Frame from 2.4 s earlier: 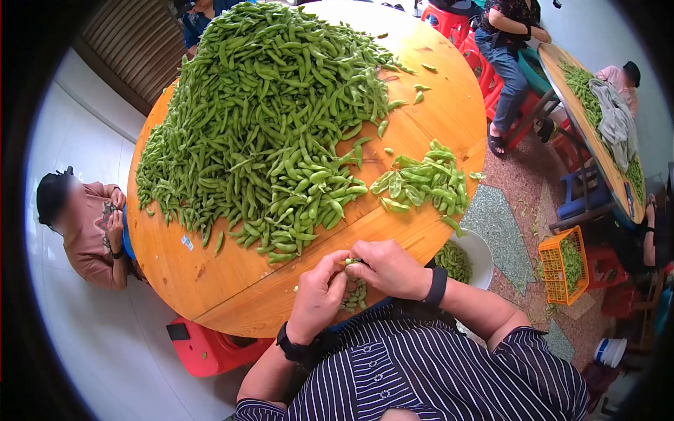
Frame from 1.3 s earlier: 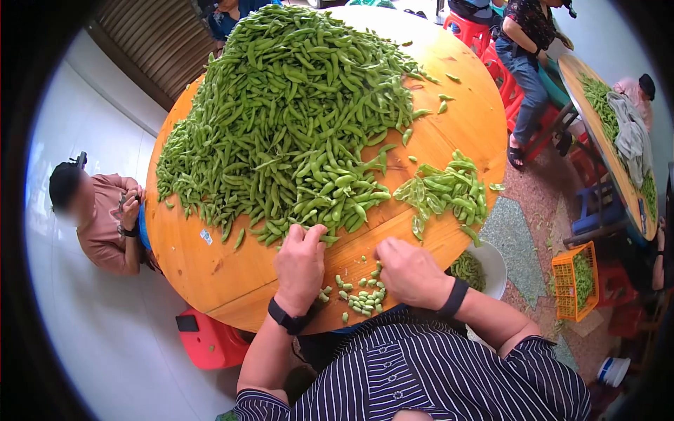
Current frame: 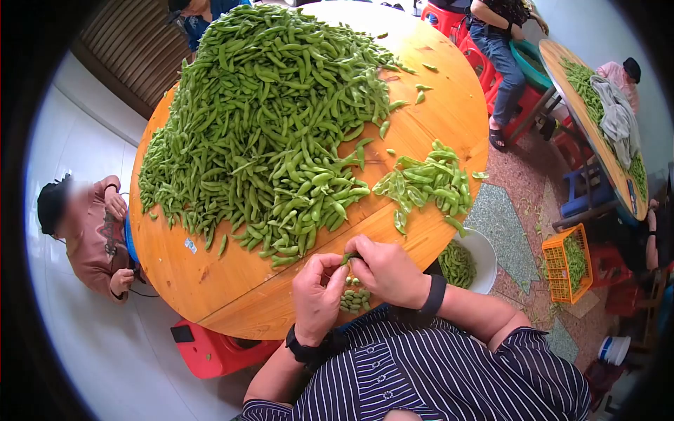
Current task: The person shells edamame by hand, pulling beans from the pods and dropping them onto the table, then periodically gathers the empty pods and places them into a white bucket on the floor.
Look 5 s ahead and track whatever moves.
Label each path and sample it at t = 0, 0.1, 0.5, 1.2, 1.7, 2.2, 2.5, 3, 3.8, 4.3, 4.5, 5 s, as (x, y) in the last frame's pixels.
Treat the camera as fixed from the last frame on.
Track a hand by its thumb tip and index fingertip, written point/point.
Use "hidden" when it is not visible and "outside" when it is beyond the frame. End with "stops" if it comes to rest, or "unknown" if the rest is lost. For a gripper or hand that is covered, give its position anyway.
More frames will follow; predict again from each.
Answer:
green edamame pod: (349, 258) (350, 257) (351, 261) (351, 268) (349, 267) (351, 270) (352, 270) (406, 200) hidden hidden hidden hidden
green edamame pod: hidden hidden hidden hidden hidden hidden hidden hidden (340, 252) (345, 259) (348, 261) (349, 265)
left hand: (344, 267)/(340, 260) (343, 267)/(339, 261) (346, 268)/(343, 265) (351, 276)/(347, 274) (337, 267)/(347, 266) (345, 271)/(353, 270) (351, 279)/(354, 278) (322, 258)/(318, 252) (338, 264)/(333, 257) (347, 269)/(342, 264) (348, 271)/(342, 268) (351, 276)/(348, 270)
right hand: (355, 259)/(352, 249) (357, 259)/(352, 250) (357, 261)/(352, 253) (359, 267)/(354, 263) (358, 267)/(353, 268) (355, 271)/(353, 263) (356, 272)/(355, 269) (406, 210)/(403, 189) (359, 258)/(351, 255) (357, 261)/(352, 256) (358, 260)/(352, 253) (359, 264)/(358, 263)

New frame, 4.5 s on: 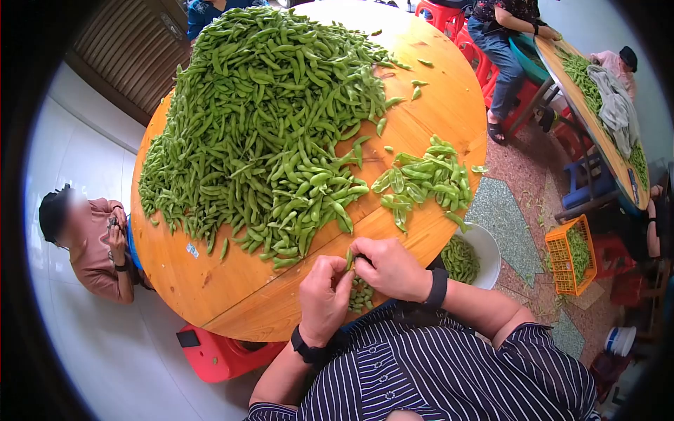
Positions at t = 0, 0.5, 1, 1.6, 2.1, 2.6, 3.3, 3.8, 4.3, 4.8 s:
green edamame pod: (349, 260) (350, 264) (349, 265) (350, 266) (347, 266) (344, 261) (346, 263) (350, 262) (387, 204) hidden
left hand: (349, 270)/(343, 268) (353, 275)/(349, 270) (342, 267)/(349, 267) (345, 266)/(348, 264) (344, 262)/(341, 259) (340, 261)/(343, 258) (344, 267)/(343, 259) (341, 274)/(343, 268) (340, 288)/(346, 279) (283, 265)/(279, 259)
right hand: (358, 259)/(353, 252) (360, 263)/(359, 263) (362, 262)/(361, 261) (358, 263)/(358, 261) (356, 269)/(359, 266) (352, 269)/(355, 264) (350, 259)/(352, 269) (356, 258)/(359, 260) (394, 209)/(395, 202) (358, 260)/(352, 251)

